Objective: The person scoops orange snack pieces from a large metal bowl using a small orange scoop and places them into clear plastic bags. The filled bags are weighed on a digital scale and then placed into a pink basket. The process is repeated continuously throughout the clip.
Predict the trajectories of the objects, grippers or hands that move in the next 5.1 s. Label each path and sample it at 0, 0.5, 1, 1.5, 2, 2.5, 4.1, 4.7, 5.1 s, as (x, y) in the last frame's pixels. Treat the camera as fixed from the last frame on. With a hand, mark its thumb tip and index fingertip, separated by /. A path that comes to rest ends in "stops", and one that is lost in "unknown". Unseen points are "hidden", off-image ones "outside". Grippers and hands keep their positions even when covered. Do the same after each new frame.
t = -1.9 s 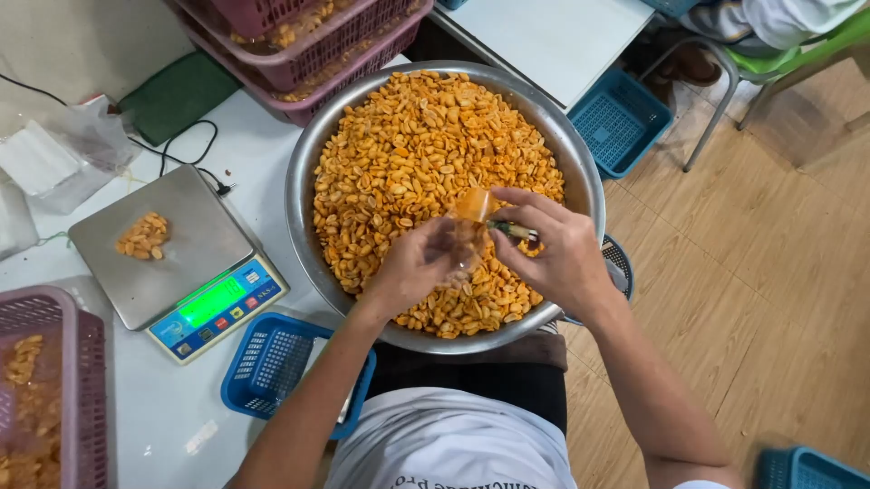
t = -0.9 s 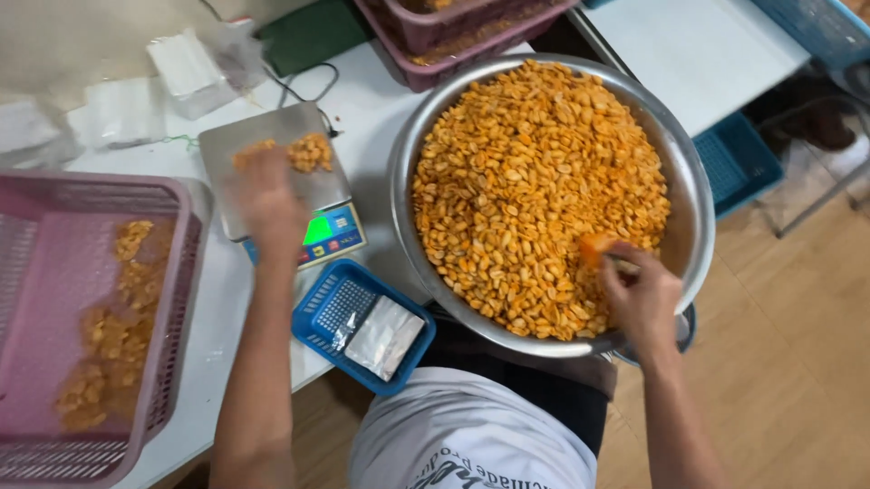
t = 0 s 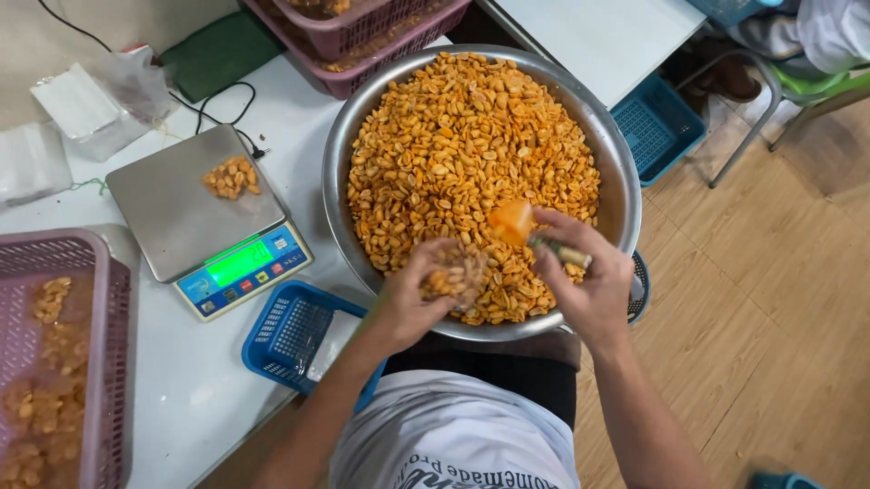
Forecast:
small orange scoop: (530, 235) (554, 240) (563, 195) (530, 235) (535, 211) (551, 206) (558, 242) (559, 244) (541, 242)
clear plastic snack bag: (232, 178) (232, 178) (232, 178) (232, 178) (232, 178) (232, 178) (469, 264) (495, 311) outside
clear plastic snack bag: hidden hidden hidden (303, 335) (478, 246) (504, 247) (158, 189) stops
left hand: (454, 305)/(452, 242) (26, 366)/(29, 308) (333, 331)/(310, 319) (293, 309)/(309, 302) (494, 249)/(484, 245) (510, 253)/(509, 219) (461, 244)/(470, 234) (480, 287)/(496, 278) (17, 331)/(28, 328)
right hand: (535, 241)/(535, 225) (551, 247)/(561, 234) (552, 204)/(557, 202) (531, 228)/(526, 242) (546, 210)/(538, 206) (561, 209)/(553, 202) (563, 247)/(566, 241) (562, 246)/(565, 241) (542, 245)/(546, 236)

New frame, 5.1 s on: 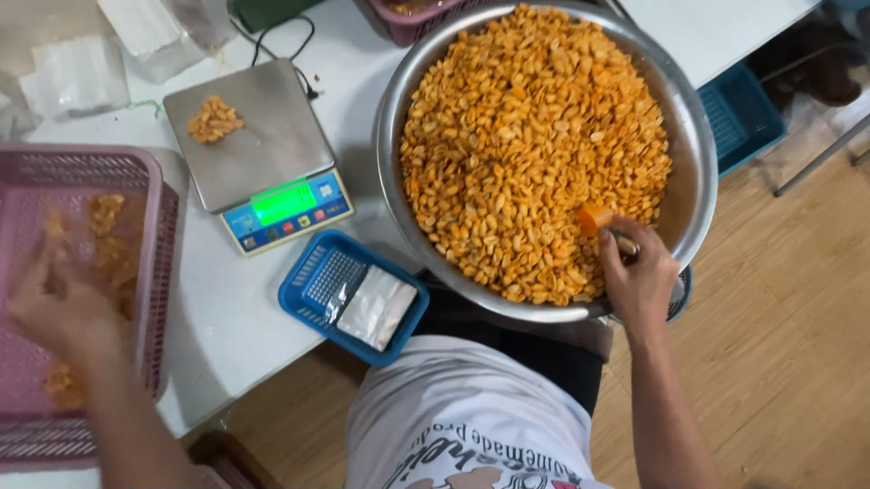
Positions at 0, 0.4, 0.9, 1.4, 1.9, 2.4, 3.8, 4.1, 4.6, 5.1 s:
small orange scoop: (605, 228) (621, 189) (601, 217) (615, 191) (652, 177) (622, 206) (604, 215) (591, 215) (581, 188) (632, 173)
clear plastic snack bag: hidden hidden (373, 273) (555, 216) (576, 218) (312, 100) (297, 107) stops
clear plastic snack bag: hidden hidden hidden hidden hidden hidden (355, 276) (425, 264) (527, 221) (530, 215)
left hand: (79, 241)/(89, 240) (371, 282)/(348, 271) (388, 257)/(389, 246) (563, 227)/(555, 217) (566, 228)/(573, 202) (319, 96)/(316, 97) (350, 273)/(355, 275) (425, 251)/(432, 246) (533, 221)/(531, 209) (512, 202)/(518, 206)
right hand: (607, 231)/(611, 222) (618, 196)/(627, 187) (602, 216)/(596, 218) (621, 192)/(615, 190) (665, 177)/(657, 173) (623, 203)/(623, 202) (597, 216)/(594, 215) (595, 212)/(592, 220) (577, 200)/(576, 190) (623, 187)/(629, 176)

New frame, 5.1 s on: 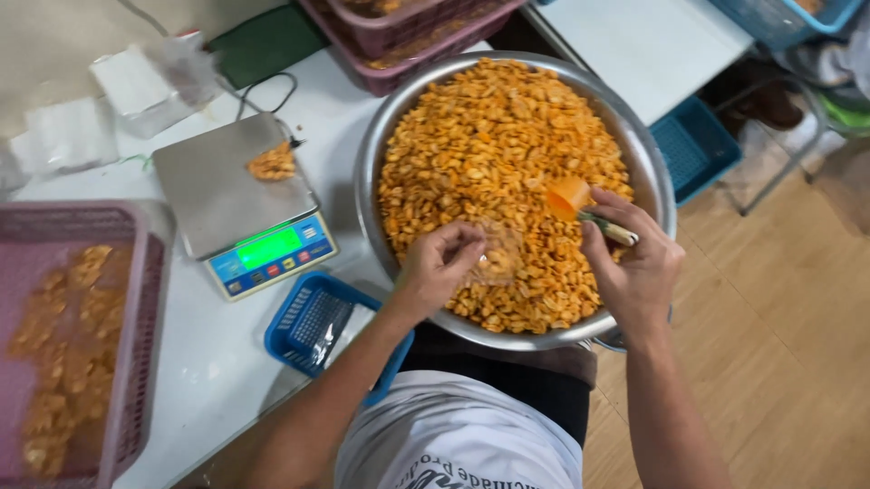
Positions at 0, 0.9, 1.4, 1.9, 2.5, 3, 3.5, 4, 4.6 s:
small orange scoop: (586, 212) (562, 237) (574, 225) (550, 221) (542, 238) (543, 240) (548, 241) (534, 253) (576, 249)
clear plastic snack bag: (272, 163) (308, 193) (475, 293) (465, 285) (474, 293) (476, 295) (476, 295) (477, 287) (1, 337)
clear plastic snack bag: (495, 255) (201, 166) stops
left hand: (481, 242)/(488, 245) (274, 177)/(271, 166) (472, 317)/(476, 258) (465, 309)/(469, 259) (473, 313)/(475, 268) (483, 311)/(485, 267) (479, 311)/(482, 269) (486, 302)/(487, 260) outside
right hand: (579, 224)/(584, 214) (568, 236)/(562, 233) (575, 227)/(572, 222) (554, 224)/(550, 221) (544, 238)/(543, 234) (546, 242)/(542, 236) (552, 242)/(546, 237) (537, 257)/(533, 245) (578, 246)/(582, 232)

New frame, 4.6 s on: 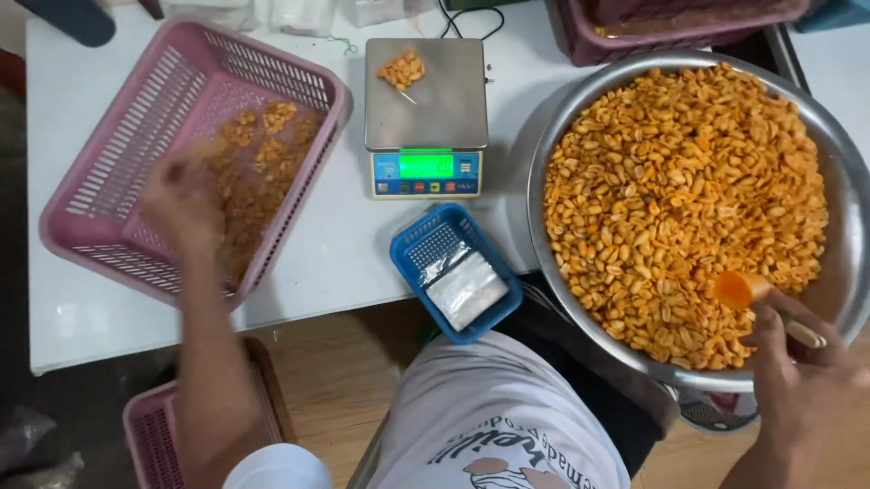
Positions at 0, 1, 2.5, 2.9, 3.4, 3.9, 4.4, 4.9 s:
small orange scoop: (760, 304) (716, 286) (740, 276) (734, 290) (737, 314) (744, 313) (732, 283) (740, 281)
clear plastic snack bag: (401, 71) (401, 71) (401, 71) (402, 76) (607, 252) (478, 202) hidden hidden
clear plastic snack bag: hidden (480, 264) (487, 88) (463, 91) stops
left hand: (195, 163)/(204, 173) (516, 255)/(519, 239) (501, 90)/(496, 91) (398, 81)/(397, 79) (609, 258)/(626, 233) (559, 292)/(552, 283) (373, 257)/(379, 233) (454, 248)/(458, 253)
right hand: (767, 302)/(776, 291) (729, 284)/(721, 290) (740, 277)/(751, 272) (737, 291)/(746, 286) (746, 318)/(749, 315) (752, 316)/(751, 313) (744, 284)/(741, 281) (734, 275)/(715, 283)

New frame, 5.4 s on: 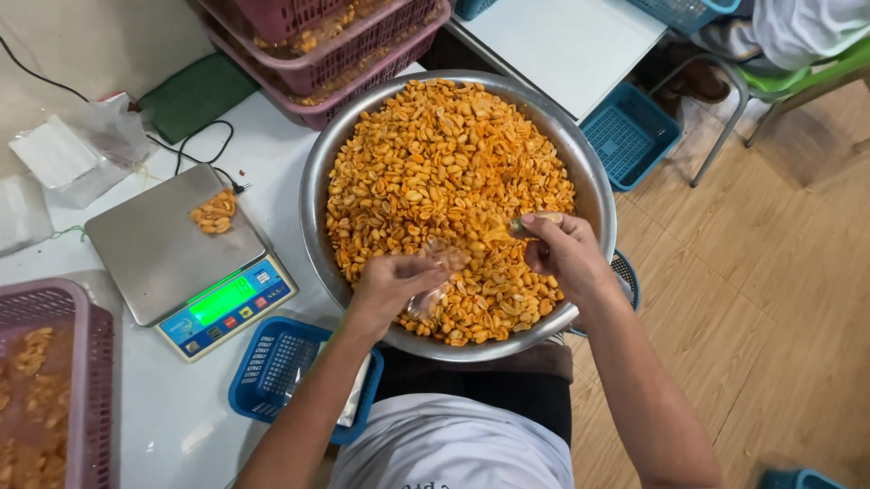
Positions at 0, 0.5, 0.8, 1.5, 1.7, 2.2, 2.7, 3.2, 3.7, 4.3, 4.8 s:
small orange scoop: (510, 227) (502, 230) (530, 208) (502, 241) (506, 239) (493, 253) (478, 257) (490, 262) (523, 210) (506, 243) (483, 228)
clear plastic snack bag: (215, 212) (215, 212) (215, 212) (215, 205) (236, 226) (423, 283) (441, 293) outside hidden hidden hidden
clear plastic snack bag: (431, 281) (470, 260) (469, 271) (142, 238) (149, 235) stops
clear plastic snack bag: hidden hidden hidden hidden hidden hidden hidden hidden hidden (300, 346) (418, 272)
left hand: (445, 277)/(441, 276) (475, 271)/(470, 232) (461, 271)/(459, 259) (218, 223)/(214, 223) (196, 214)/(190, 208) (428, 310)/(416, 255) (440, 316)/(435, 265) outside (297, 361)/(271, 349) (298, 327)/(307, 312) (431, 266)/(426, 269)
right hand: (525, 220)/(520, 228) (504, 239)/(503, 230) (550, 206)/(549, 211) (505, 243)/(501, 239) (508, 239)/(504, 236) (497, 252)/(492, 252) (485, 259)/(482, 249) (496, 266)/(497, 254) (524, 213)/(528, 207) (501, 242)/(498, 248) (500, 222)/(494, 229)

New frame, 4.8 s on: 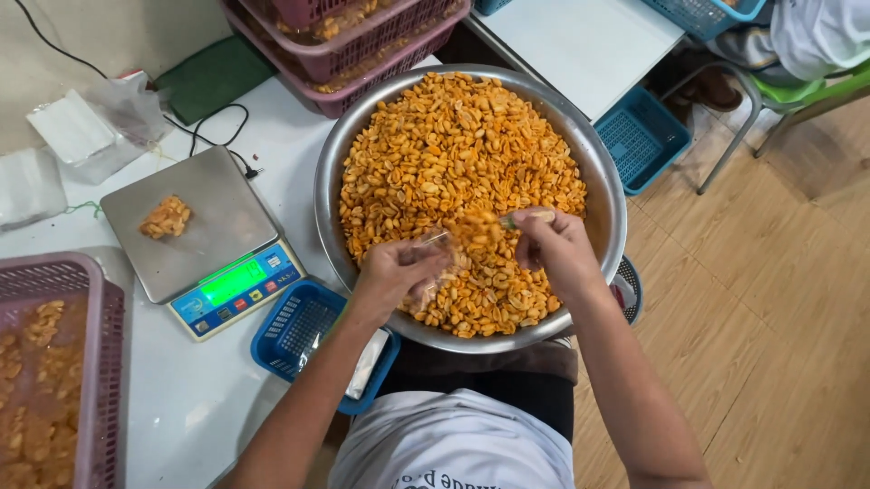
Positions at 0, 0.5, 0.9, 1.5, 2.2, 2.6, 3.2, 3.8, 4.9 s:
small orange scoop: (499, 225) (506, 211) (509, 227) (491, 245) (532, 218) (515, 240) (499, 225) (521, 212) (508, 227)
clear plastic snack bag: (166, 217) (166, 217) (166, 217) (52, 280) hidden hidden hidden hidden hidden
clear plastic snack bag: (431, 266) (456, 252) (271, 179) (227, 201) (227, 201) (227, 201) (227, 201) (227, 201) (418, 280)
clear plastic snack bag: hidden hidden hidden hidden hidden (315, 329) (454, 250) (420, 263) (135, 225)
left hand: (446, 261)/(440, 264) (452, 256)/(457, 232) (267, 176)/(271, 172) outside (342, 341)/(321, 336) (323, 310)/(331, 299) (475, 255)/(468, 247) (422, 248)/(423, 240) (418, 306)/(405, 242)
right hand: (516, 221)/(510, 227) (504, 226)/(504, 215) (505, 233)/(508, 227) (487, 255)/(494, 239) (529, 205)/(537, 207) (518, 237)/(517, 244) (496, 236)/(496, 224) (542, 210)/(534, 206) (515, 226)/(509, 224)

